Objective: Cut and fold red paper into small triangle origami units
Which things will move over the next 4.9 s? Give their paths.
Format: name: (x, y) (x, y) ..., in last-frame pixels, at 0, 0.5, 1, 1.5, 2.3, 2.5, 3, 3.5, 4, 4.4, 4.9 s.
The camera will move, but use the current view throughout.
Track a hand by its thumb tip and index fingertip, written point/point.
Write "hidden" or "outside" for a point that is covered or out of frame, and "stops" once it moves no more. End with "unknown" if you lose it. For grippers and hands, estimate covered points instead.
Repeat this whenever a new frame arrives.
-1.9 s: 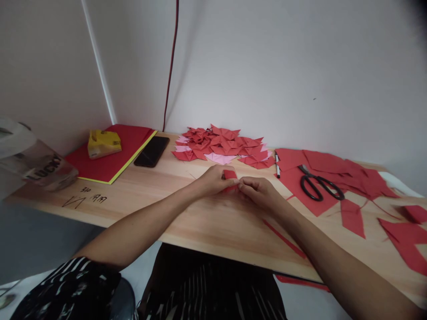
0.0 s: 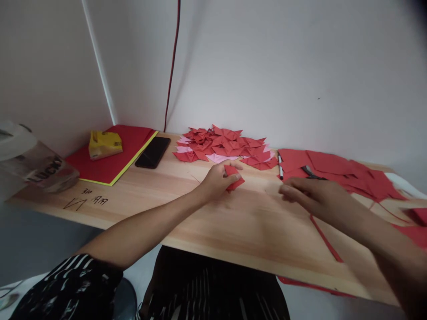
small folded red paper piece: (233, 179) (231, 174) (244, 171) (239, 167) (240, 168) (238, 167) (242, 166) stops
left hand: (243, 176)/(241, 171) (238, 167)/(236, 166) (246, 178)/(244, 172) (239, 171)/(237, 171) (238, 169)/(232, 154) (237, 166)/(229, 157) (235, 171)/(238, 164) (235, 170)/(239, 171) (237, 171)/(240, 172) (237, 173)/(241, 174) (237, 175)/(242, 171)

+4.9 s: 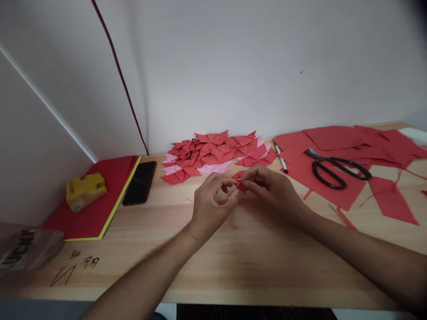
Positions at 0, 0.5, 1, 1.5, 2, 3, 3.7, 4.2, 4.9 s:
left hand: (234, 190)/(238, 186) (236, 188)/(237, 187) (234, 187)/(235, 190) (235, 188)/(237, 187) (228, 185)/(232, 185) (237, 193)/(244, 192) (235, 186)/(237, 183) (234, 184)/(235, 187) (234, 184)/(234, 186)

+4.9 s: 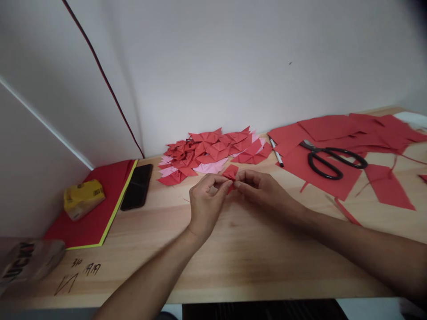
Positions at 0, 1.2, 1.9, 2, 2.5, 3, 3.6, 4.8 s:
left hand: (229, 183)/(229, 184) (232, 185)/(227, 195) (227, 186)/(226, 182) (226, 185)/(226, 183) (226, 187)/(226, 187) (228, 185)/(219, 183) (233, 185)/(228, 192) (232, 187)/(231, 193)

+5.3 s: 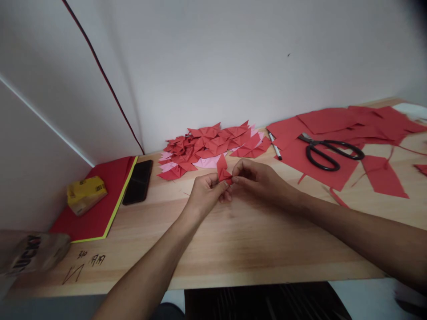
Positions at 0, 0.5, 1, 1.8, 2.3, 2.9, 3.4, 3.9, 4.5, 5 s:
left hand: (233, 180)/(231, 187) (236, 184)/(231, 183) (233, 181)/(229, 186) (240, 187)/(231, 191) (232, 185)/(230, 190) (230, 185)/(229, 191) (228, 188)/(230, 193) (229, 186)/(229, 194) (231, 185)/(231, 191) (228, 181)/(230, 187)
right hand: (234, 179)/(236, 180) (235, 178)/(238, 179) (233, 175)/(236, 180) (234, 183)/(240, 187) (231, 183)/(237, 185) (230, 189)/(240, 189) (230, 187)/(239, 185) (230, 190)/(238, 188) (231, 183)/(236, 182) (232, 177)/(237, 172)

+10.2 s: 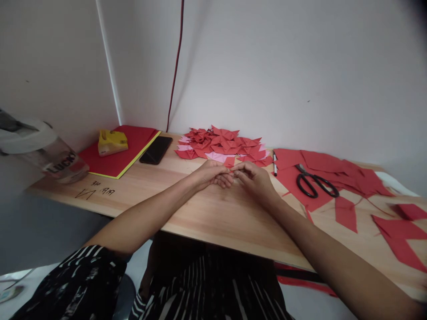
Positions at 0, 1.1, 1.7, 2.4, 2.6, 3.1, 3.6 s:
right hand: (235, 173)/(233, 171) (236, 175)/(238, 178) stops

